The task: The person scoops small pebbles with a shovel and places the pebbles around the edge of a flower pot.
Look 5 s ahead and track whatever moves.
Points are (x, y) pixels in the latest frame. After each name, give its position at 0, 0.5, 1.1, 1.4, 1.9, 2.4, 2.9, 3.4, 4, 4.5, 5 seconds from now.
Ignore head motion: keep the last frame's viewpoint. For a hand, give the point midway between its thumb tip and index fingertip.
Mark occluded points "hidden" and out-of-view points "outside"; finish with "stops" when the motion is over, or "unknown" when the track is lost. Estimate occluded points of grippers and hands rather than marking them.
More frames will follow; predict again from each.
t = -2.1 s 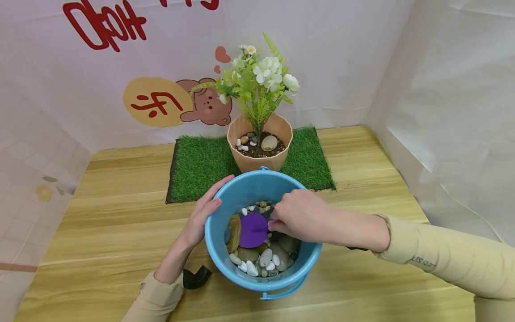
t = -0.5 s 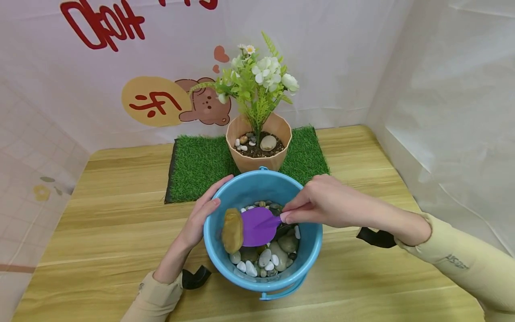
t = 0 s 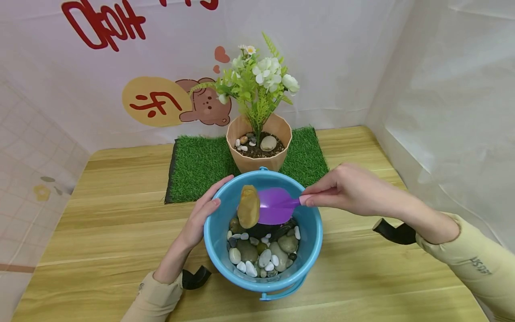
purple shovel: (276, 206) (287, 175) (285, 142) (284, 140) (278, 141) (274, 143) (276, 133) (279, 130) (279, 157) (277, 206) (280, 226)
large brown stone: (249, 207) (260, 173) (261, 140) (261, 140) (256, 145) (253, 151) stops
right hand: (305, 205) (316, 177) (308, 145) (305, 141) (297, 138) (292, 137) (299, 126) (308, 131) (314, 157) (312, 205) (314, 219)

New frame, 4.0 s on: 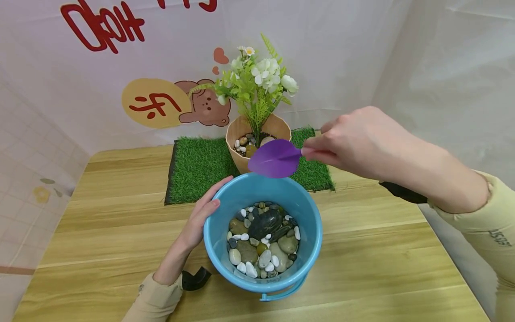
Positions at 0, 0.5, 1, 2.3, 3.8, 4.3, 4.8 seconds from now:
purple shovel: (278, 157) (277, 207) (280, 226) (275, 237) (268, 248) stops
right hand: (313, 157) (312, 205) (314, 219) (310, 238) (286, 242) stops

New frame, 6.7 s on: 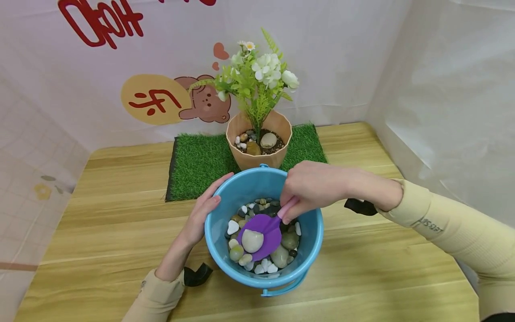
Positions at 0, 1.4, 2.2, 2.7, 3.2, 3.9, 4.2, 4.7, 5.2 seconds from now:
purple shovel: (264, 233) (296, 146) (294, 128) (291, 126) (289, 125) (292, 129) (295, 126) (295, 129) (282, 151)
pale gray pebbles: (252, 241) (282, 145) (283, 125) (281, 123) (277, 124) (278, 130) (266, 149) stops
right hand: (293, 220) (323, 150) (323, 132) (316, 130) (312, 131) (319, 134) (324, 131) (327, 135) (325, 158)

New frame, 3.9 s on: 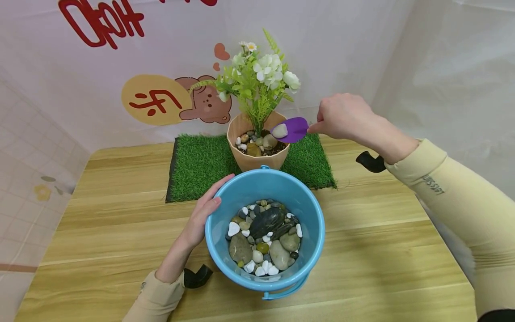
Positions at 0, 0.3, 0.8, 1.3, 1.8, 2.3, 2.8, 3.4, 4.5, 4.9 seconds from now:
purple shovel: (294, 130) (296, 127) (297, 130) (284, 153) (273, 192) (274, 226) (259, 228) (256, 233) (263, 233) (264, 236)
pale gray pebbles: (279, 131) (267, 150) stops
right hand: (320, 135) (326, 132) (329, 136) (327, 160) (311, 196) (299, 216) (288, 232) (276, 227) (274, 220) (272, 226)

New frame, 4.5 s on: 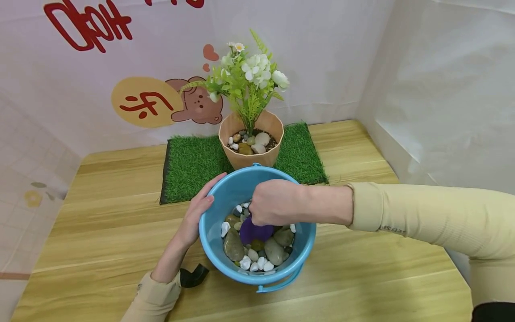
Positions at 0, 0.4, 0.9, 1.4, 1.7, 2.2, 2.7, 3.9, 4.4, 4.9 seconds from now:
purple shovel: (256, 230) (257, 232) (252, 236) (257, 232) (254, 234) (254, 232) (254, 233) (262, 238) (263, 236) (265, 241)
right hand: (267, 216) (265, 222) (270, 226) (273, 218) (274, 224) (275, 217) (277, 215) (282, 221) (283, 225) (283, 230)

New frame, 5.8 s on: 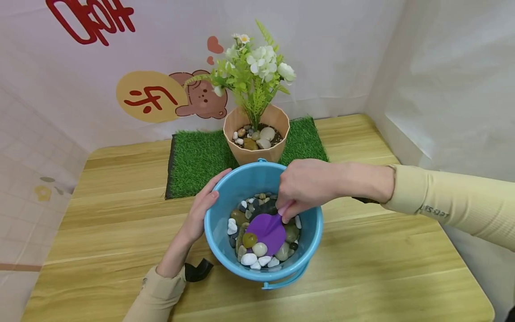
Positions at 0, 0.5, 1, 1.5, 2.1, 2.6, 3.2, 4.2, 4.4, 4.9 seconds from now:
purple shovel: (266, 232) (264, 224) (273, 199) (296, 151) (308, 120) (308, 118) (305, 112) (308, 125) (311, 130) (321, 158)
yellow and white pebbles: (253, 244) (247, 234) (255, 206) (277, 152) (293, 120) (290, 121) (279, 139) stops
right hand: (291, 218) (292, 212) (299, 194) (319, 150) (331, 125) (331, 119) (330, 114) (335, 131) (339, 137) (348, 169)

